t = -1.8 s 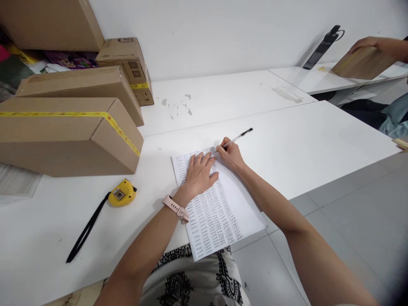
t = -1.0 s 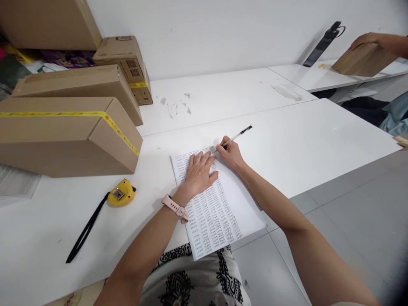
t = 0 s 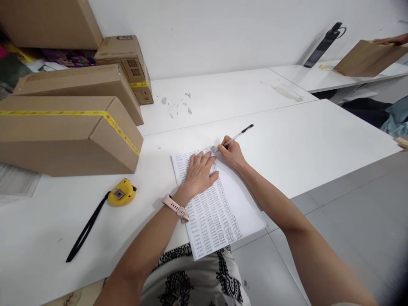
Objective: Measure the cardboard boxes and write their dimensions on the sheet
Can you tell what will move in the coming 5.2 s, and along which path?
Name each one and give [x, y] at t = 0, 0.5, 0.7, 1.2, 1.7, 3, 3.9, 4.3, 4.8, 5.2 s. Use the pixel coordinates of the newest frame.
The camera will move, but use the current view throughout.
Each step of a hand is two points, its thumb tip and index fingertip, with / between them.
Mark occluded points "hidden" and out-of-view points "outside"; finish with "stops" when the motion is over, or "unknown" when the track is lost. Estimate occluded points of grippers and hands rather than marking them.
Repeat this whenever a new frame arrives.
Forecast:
black and white pen: [235, 138] [234, 138] [234, 138] [234, 138] [236, 143] [179, 231] stops
yellow tape measure: [122, 193] [122, 193] [122, 193] [122, 193] [122, 193] outside outside outside outside outside
long cardboard box with yellow tape: [71, 137] [71, 137] [71, 137] [71, 137] [71, 137] [71, 137] [71, 137] [66, 150] [81, 141] [157, 186]
left hand: [217, 171]/[215, 157] [217, 171]/[216, 158] [217, 171]/[215, 158] [217, 171]/[215, 158] [217, 171]/[215, 158] outside outside outside unknown
right hand: [220, 147]/[224, 149] [219, 146]/[223, 148] [219, 146]/[223, 148] [220, 147]/[224, 148] [219, 143]/[220, 145] [134, 153]/[141, 144] [79, 183]/[90, 144] [43, 180]/[30, 159] [119, 160]/[122, 142] [157, 144]/[157, 143]

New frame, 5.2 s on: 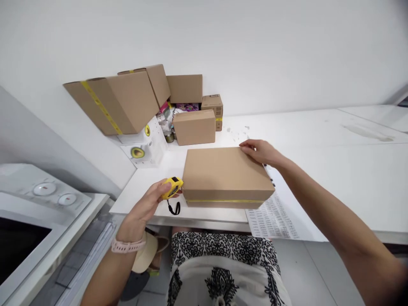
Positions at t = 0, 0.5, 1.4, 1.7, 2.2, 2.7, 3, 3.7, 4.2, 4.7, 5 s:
yellow tape measure: [172, 187] [207, 175] [173, 165] [171, 165] [172, 162] stops
left hand: [171, 181]/[178, 182] [210, 172]/[210, 166] [173, 163]/[177, 166] [172, 162]/[176, 165] [175, 157]/[179, 159] [174, 158]/[180, 159] [174, 157]/[179, 159] [175, 157]/[180, 159] [176, 157]/[179, 159] [176, 157]/[180, 160] [180, 157]/[183, 158]
right hand: [244, 145]/[241, 146] [219, 159]/[216, 176] [260, 153]/[267, 163] [253, 155]/[261, 164] [250, 156]/[250, 153] [251, 156]/[250, 153] [250, 153]/[248, 148] [251, 152]/[246, 149] [250, 152]/[253, 156] [249, 154]/[260, 165] [250, 151]/[262, 161]

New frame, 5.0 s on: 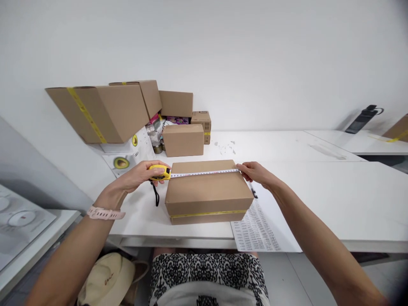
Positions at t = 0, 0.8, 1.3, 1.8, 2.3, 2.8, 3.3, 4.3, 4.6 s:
yellow tape measure: [159, 173] [221, 206] [215, 189] [214, 192] [224, 261] [228, 261] [178, 247] [187, 203] [212, 196]
long cardboard box with yellow tape: [208, 191] [208, 191] [208, 191] [208, 191] [208, 191] [208, 191] [208, 191] [203, 170] [202, 171]
left hand: [168, 169]/[171, 170] [229, 188]/[228, 187] [217, 170]/[222, 175] [216, 170]/[221, 178] [233, 240]/[234, 226] [237, 243]/[235, 226] [179, 244]/[177, 215] [192, 193]/[200, 184] [219, 179]/[222, 182]
right hand: [235, 165]/[246, 175] [202, 156]/[215, 159] [207, 146]/[213, 160] [205, 158]/[212, 161] [205, 161]/[213, 163] [205, 160]/[213, 162] [238, 139]/[235, 144] [229, 163]/[230, 153] [224, 145]/[220, 143]

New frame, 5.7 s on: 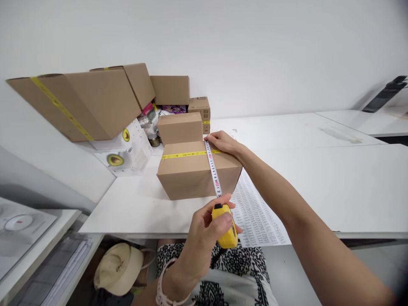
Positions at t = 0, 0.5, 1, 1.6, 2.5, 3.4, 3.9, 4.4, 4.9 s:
black and white pen: [254, 177] [254, 177] [254, 177] [254, 177] [273, 150] [283, 167] [281, 161] [277, 159] [274, 160]
yellow tape measure: [224, 226] [224, 226] [224, 227] [244, 226] [255, 189] stops
left hand: [232, 213]/[232, 197] [231, 211]/[232, 197] [233, 216]/[233, 199] [253, 246]/[236, 189] [256, 192]/[258, 177] [259, 190]/[259, 182] stops
right hand: [205, 137]/[209, 146] [206, 137]/[212, 146] [207, 134]/[207, 136] [255, 214]/[252, 210] [269, 159]/[267, 154] [261, 163]/[261, 165] [259, 164]/[263, 167] [258, 166]/[262, 168] [257, 167]/[261, 169]

